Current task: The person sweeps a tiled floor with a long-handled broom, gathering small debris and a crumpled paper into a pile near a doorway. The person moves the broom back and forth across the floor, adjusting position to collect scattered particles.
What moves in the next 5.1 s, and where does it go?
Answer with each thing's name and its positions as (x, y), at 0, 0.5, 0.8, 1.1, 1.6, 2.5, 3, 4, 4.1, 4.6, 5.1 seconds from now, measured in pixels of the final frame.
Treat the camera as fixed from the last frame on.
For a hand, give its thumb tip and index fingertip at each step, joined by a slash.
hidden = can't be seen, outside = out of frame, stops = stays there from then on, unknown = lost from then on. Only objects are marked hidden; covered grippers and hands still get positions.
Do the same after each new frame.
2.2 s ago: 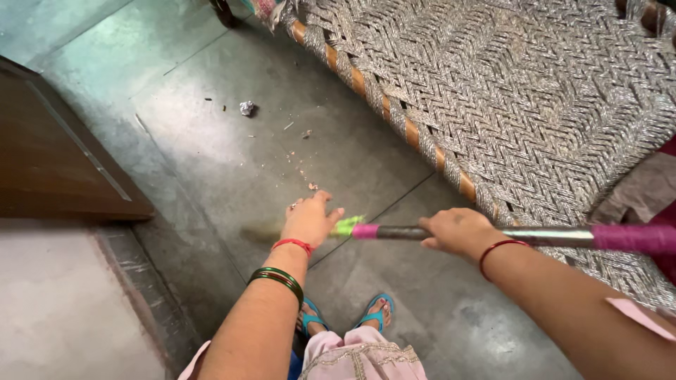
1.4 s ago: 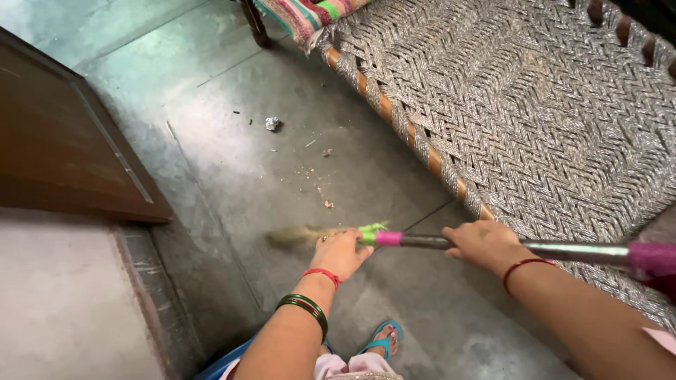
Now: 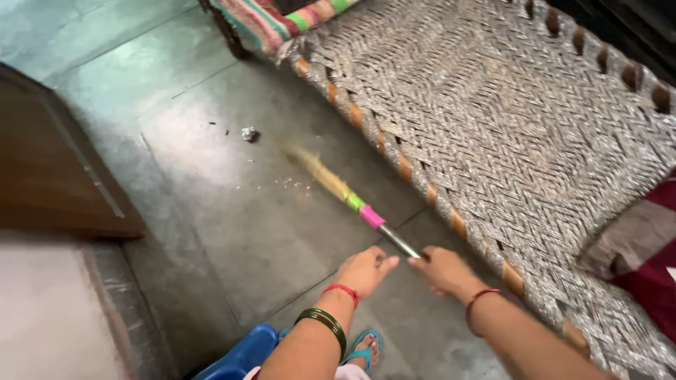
grass broom with pink-tipped metal handle: (407, 249) (375, 210) (377, 237) (396, 280) (397, 260) (285, 213) (201, 283) (194, 266) (211, 275) (214, 256) (297, 244)
left hand: (395, 261)/(382, 257) (291, 230)/(280, 230) (291, 232)/(281, 229) (309, 237)/(299, 232) (300, 238)/(290, 231) (277, 259)/(278, 242) (180, 284)/(184, 282) (162, 296)/(168, 290) (173, 294)/(181, 289) (183, 280)/(189, 275) (274, 257)/(277, 259)
right hand: (410, 259)/(421, 260) (365, 211)/(374, 216) (373, 248)/(381, 237) (374, 293)/(379, 278) (397, 274)/(408, 259) (286, 209)/(288, 219) (224, 257)/(215, 267) (198, 254)/(203, 265) (216, 254)/(220, 264) (217, 243)/(222, 254) (295, 234)/(296, 243)

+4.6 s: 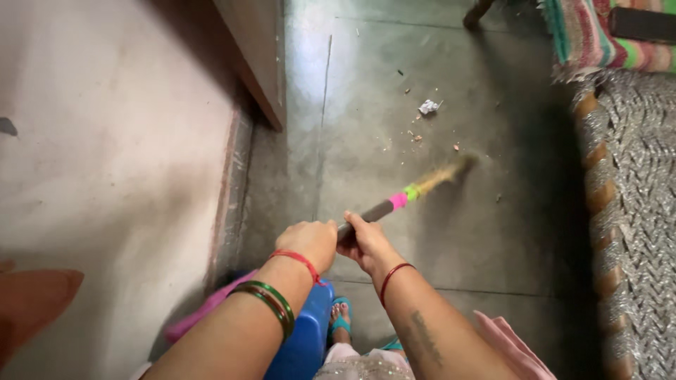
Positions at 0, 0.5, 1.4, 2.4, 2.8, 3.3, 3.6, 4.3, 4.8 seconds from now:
grass broom with pink-tipped metal handle: (349, 228) (416, 266) (429, 230) (371, 227) (342, 166) (389, 227) (386, 208) (450, 233) (467, 204)
left hand: (325, 241)/(327, 236) (400, 270)/(397, 271) (369, 300)/(360, 292) (336, 230)/(323, 219) (263, 187)/(259, 179) (349, 171)/(349, 171) (330, 174)/(332, 176) (407, 202)/(411, 200) (379, 239)/(377, 236)
right hand: (349, 212)/(345, 224) (412, 250)/(405, 258) (419, 235)/(427, 224) (399, 225)/(388, 228) (333, 157)/(334, 164) (408, 236)/(399, 234) (408, 213)/(403, 214) (430, 213)/(423, 210) (420, 217)/(418, 220)

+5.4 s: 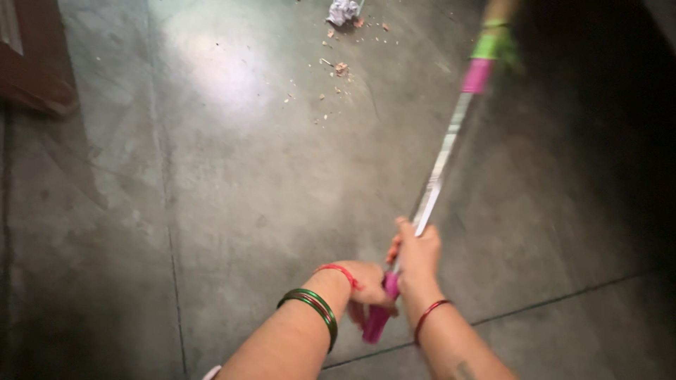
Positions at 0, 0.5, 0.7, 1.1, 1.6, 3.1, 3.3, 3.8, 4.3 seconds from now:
grass broom with pink-tipped metal handle: (452, 137) (544, 153) (548, 125) (477, 92) (543, 134) (480, 152) (487, 172) outside outside
left hand: (393, 316)/(381, 318) (428, 214)/(428, 196) (450, 225)/(437, 198) (452, 223)/(435, 203) (454, 233)/(431, 212) (515, 290)/(496, 275) (574, 328)/(536, 305) unknown
right hand: (400, 216)/(406, 224) (434, 185)/(440, 187) (467, 170)/(497, 163) (460, 183)/(481, 167) (461, 206)/(474, 206) (475, 265)/(498, 254) (510, 302)/(520, 299) outside outside

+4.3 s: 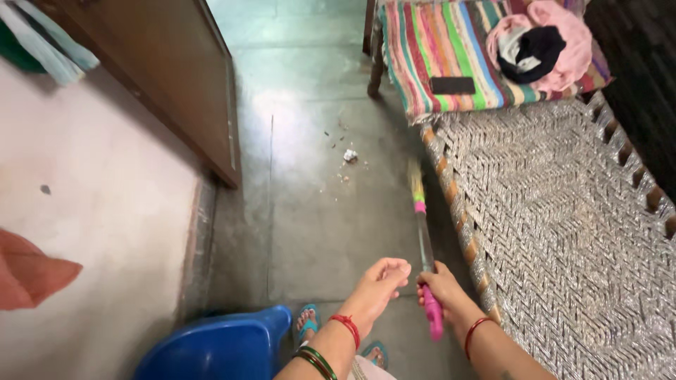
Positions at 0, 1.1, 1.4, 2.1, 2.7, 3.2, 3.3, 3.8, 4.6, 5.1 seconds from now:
grass broom with pink-tipped metal handle: (425, 241) (354, 232) (394, 239) (390, 216) (386, 200) (399, 172) (391, 164) (356, 114) (327, 62) (358, 32)
left hand: (406, 268)/(408, 268) (311, 225)/(321, 228) (320, 214)/(331, 219) (321, 194)/(331, 200) (351, 176)/(359, 181) (366, 164)/(371, 170) (367, 156)/(371, 161) (327, 113)/(334, 117) (294, 60)/(301, 64) (328, 38)/(334, 42)
right hand: (418, 277)/(422, 267) (350, 259)/(371, 247) (375, 255)/(389, 257) (375, 240)/(392, 236) (378, 218)/(383, 220) (407, 192)/(409, 191) (404, 188)/(406, 183) (360, 128)/(363, 133) (335, 69)/(339, 74) (372, 37)/(377, 41)

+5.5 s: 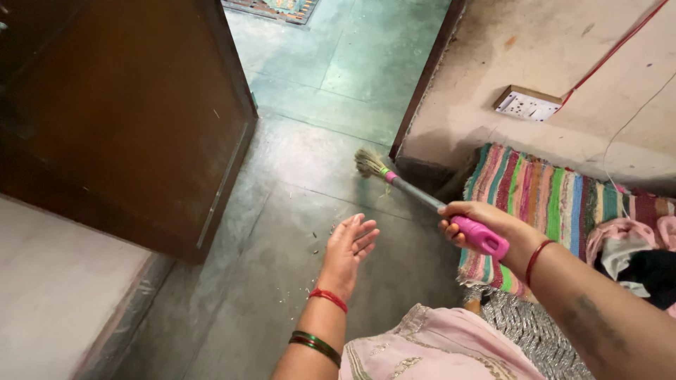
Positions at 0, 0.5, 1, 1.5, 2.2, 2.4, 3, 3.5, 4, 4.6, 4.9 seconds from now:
grass broom with pink-tipped metal handle: (423, 197) (416, 203) (403, 255) (420, 286) (446, 298) (447, 280) (482, 285) (495, 277) (499, 267) (489, 266) (476, 300)
crumpled paper ball: (346, 315) (346, 315) (346, 315) (346, 315) (346, 315) (339, 252) (370, 182) stops
left hand: (354, 219)/(362, 216) (338, 217)/(348, 215) (294, 230)/(303, 229) (299, 237)/(306, 236) (323, 227)/(330, 224) (341, 228)/(346, 226) (372, 233)/(378, 233) (383, 238)/(387, 237) (387, 241)/(390, 239) (379, 246)/(383, 245) (364, 238)/(368, 235)
right hand: (442, 209)/(447, 216) (446, 246)/(449, 241) (445, 259)/(455, 248) (450, 283)/(452, 269) (486, 302)/(488, 293) (484, 289)/(486, 282) (525, 293)/(526, 287) (542, 293)/(545, 288) (542, 290)/(542, 283) (532, 282)/(527, 278) (525, 303)/(511, 294)

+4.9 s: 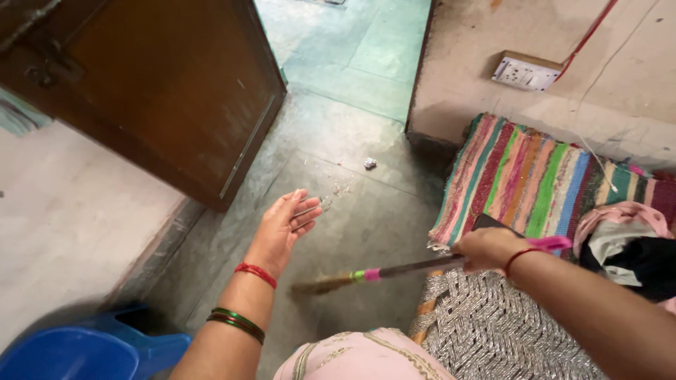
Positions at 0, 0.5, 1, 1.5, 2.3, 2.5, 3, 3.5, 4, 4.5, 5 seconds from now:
grass broom with pink-tipped metal handle: (423, 265) (416, 227) (384, 257) (380, 239) (328, 254) (313, 242) (276, 252) (280, 208) (210, 234) (248, 218) (246, 223)
brown wooden door: (158, 84) (158, 84) (158, 84) (158, 84) (158, 84) (158, 84) (158, 84) (158, 84) (156, 71) (152, 69) (153, 60)
left hand: (294, 194)/(306, 194) (289, 202)/(300, 202) (261, 200)/(274, 199) (201, 215)/(218, 213) (129, 190)/(153, 190) (128, 184)/(153, 184) (123, 166)/(146, 169) (116, 148)/(121, 151) (100, 104)/(98, 96) (97, 100)/(90, 93) (112, 117)/(110, 111)
right hand: (467, 269)/(458, 261) (451, 248)/(457, 247) (424, 270)/(425, 262) (408, 254)/(411, 243) (359, 270)/(360, 257) (342, 274)/(350, 263) (303, 268)/(308, 257) (309, 222)/(313, 210) (226, 247)/(233, 239) (260, 241)/(273, 239) (253, 247)/(265, 247)

